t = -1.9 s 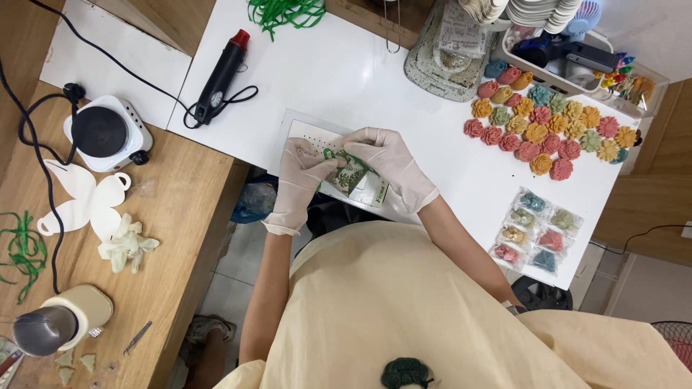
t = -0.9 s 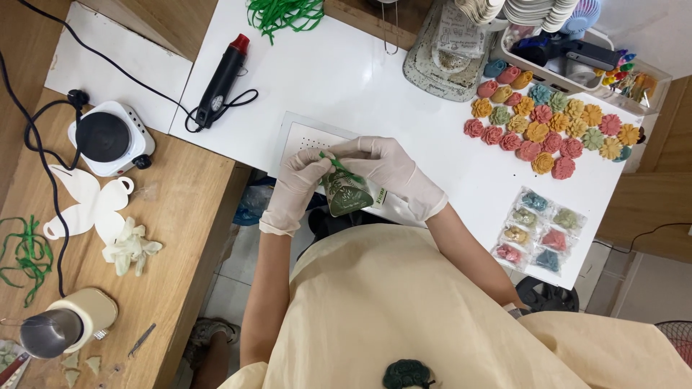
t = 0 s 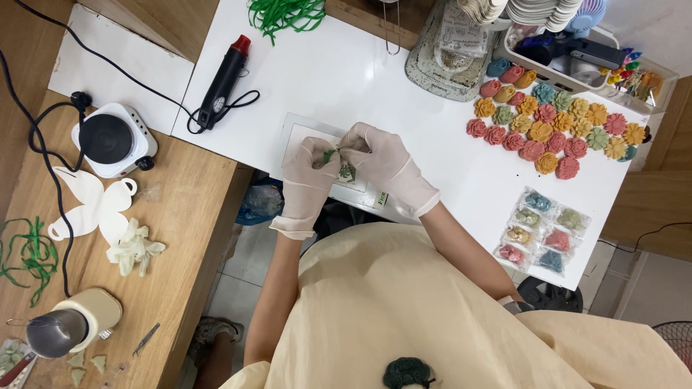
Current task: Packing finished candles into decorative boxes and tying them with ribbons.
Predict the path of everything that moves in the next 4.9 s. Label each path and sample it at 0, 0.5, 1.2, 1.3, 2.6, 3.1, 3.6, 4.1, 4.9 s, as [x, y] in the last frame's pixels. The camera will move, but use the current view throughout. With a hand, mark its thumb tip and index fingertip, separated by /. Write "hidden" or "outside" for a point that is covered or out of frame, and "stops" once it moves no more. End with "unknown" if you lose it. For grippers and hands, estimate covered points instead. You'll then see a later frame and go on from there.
green and white gift box with ribbon: [343, 169] [338, 169] [349, 170] [351, 175] [338, 159] [334, 157] [327, 163] [324, 195] [324, 195]
left hand: [336, 156]/[329, 151] [329, 155]/[333, 148] [336, 160]/[332, 156] [336, 157]/[332, 153] [328, 153]/[326, 144] [314, 160]/[313, 155] [305, 177]/[292, 159] [283, 242]/[266, 232] outside
right hand: [346, 154]/[344, 151] [347, 160]/[345, 154] [338, 172]/[337, 121] [337, 174]/[332, 125] [350, 147]/[351, 140] [350, 152]/[354, 146] [353, 157]/[349, 147] [342, 164]/[331, 141] outside

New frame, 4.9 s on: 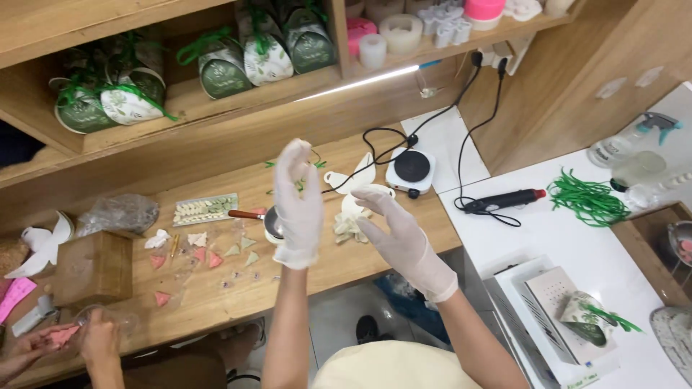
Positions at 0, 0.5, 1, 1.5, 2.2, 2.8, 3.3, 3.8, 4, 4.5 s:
green and white gift box with ribbon: [586, 320] [586, 320] [586, 320] [586, 320] [586, 320] [586, 320] [586, 320] [586, 320] [586, 320] [554, 295]
green and white gift box with ribbon: [223, 69] [223, 69] [215, 66] [204, 82] [179, 70] [192, 67] hidden hidden hidden hidden
left hand: [316, 170]/[300, 145] [221, 68]/[162, 31] [223, 80]/[183, 45] [209, 117]/[167, 85] [207, 120]/[184, 89] [208, 103]/[177, 72] [207, 103]/[175, 72] [412, 211]/[399, 188] [494, 276]/[495, 245] [536, 303]/[543, 273]
right hand: [360, 224]/[359, 194] [296, 205]/[287, 172] [311, 199]/[301, 172] [236, 131]/[222, 93] [200, 84]/[184, 58] [203, 82]/[212, 79] [192, 73]/[188, 49] [399, 202]/[397, 186] [501, 258]/[505, 244] [557, 315]/[592, 303]

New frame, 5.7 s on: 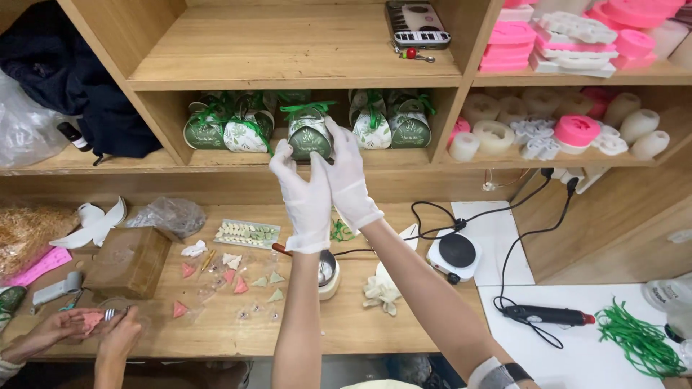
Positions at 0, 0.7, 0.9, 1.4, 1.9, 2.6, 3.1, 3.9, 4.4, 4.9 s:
green and white gift box with ribbon: [309, 135] [289, 109] [288, 110] [289, 108] [293, 102] stops
green and white gift box with ribbon: [371, 126] [371, 126] [371, 126] [371, 126] [371, 126] [371, 126] [363, 129] [312, 138] [287, 126] [295, 121]
left hand: [317, 158]/[287, 145] [294, 132]/[290, 121] [296, 131]/[293, 122] [299, 128]/[296, 121] [364, 149]/[344, 125] [346, 90]/[342, 87] [365, 135]/[341, 113] [330, 165]/[307, 144] [313, 152]/[294, 140] [328, 153]/[311, 135]
right hand: [318, 158]/[329, 120] [299, 124]/[313, 107] [297, 122]/[314, 106] [301, 122]/[317, 115] [376, 178]/[384, 149] [394, 196]/[405, 158] [365, 180]/[375, 142] [325, 158]/[327, 119] [305, 141]/[307, 114] [329, 140]/[338, 110]

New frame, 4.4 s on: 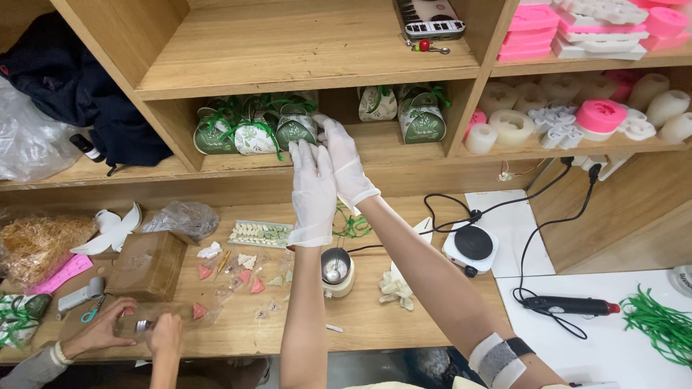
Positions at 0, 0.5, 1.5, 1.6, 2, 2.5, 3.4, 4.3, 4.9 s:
green and white gift box with ribbon: [377, 103] [377, 103] [380, 112] [380, 110] [383, 102] [379, 102] [361, 106] [346, 108] [347, 99]
left hand: [324, 156]/[302, 142] [340, 157]/[321, 139] [354, 87]/[347, 92] [354, 82]/[348, 87] [363, 95]/[356, 88] [363, 81]/[358, 79] [376, 125]/[364, 118] [370, 119]/[348, 112] [410, 109]/[405, 99]
right hand: [314, 144]/[316, 115] [340, 143]/[349, 110] [363, 150]/[382, 110] [364, 148]/[385, 111] [356, 148]/[384, 105] [365, 148]/[379, 113] [363, 135]/[377, 106] [367, 123]/[372, 117] [412, 167]/[437, 132]

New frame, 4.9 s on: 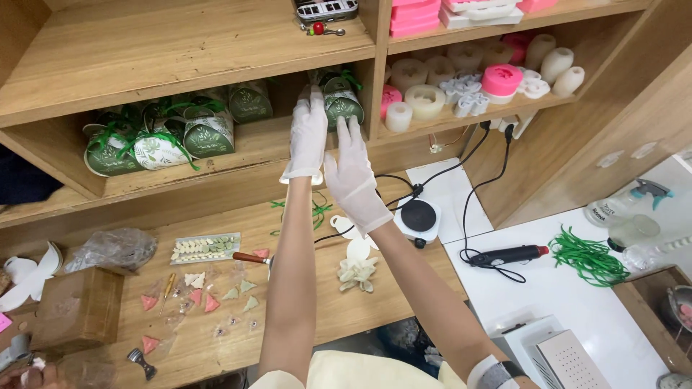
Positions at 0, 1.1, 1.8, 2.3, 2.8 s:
green and white gift box with ribbon: [343, 105] [249, 131] stops
green and white gift box with ribbon: [326, 83] [326, 83] [326, 83] [320, 84] [290, 93]
left hand: [317, 96]/[313, 87] [274, 152]/[264, 141] [274, 155]/[257, 145] [278, 167]/[263, 154] [279, 167]/[266, 155]
right hand: [329, 156]/[345, 116] [274, 150]/[271, 123] [294, 121]/[298, 91] [313, 105]/[332, 65] [302, 107]/[298, 77]

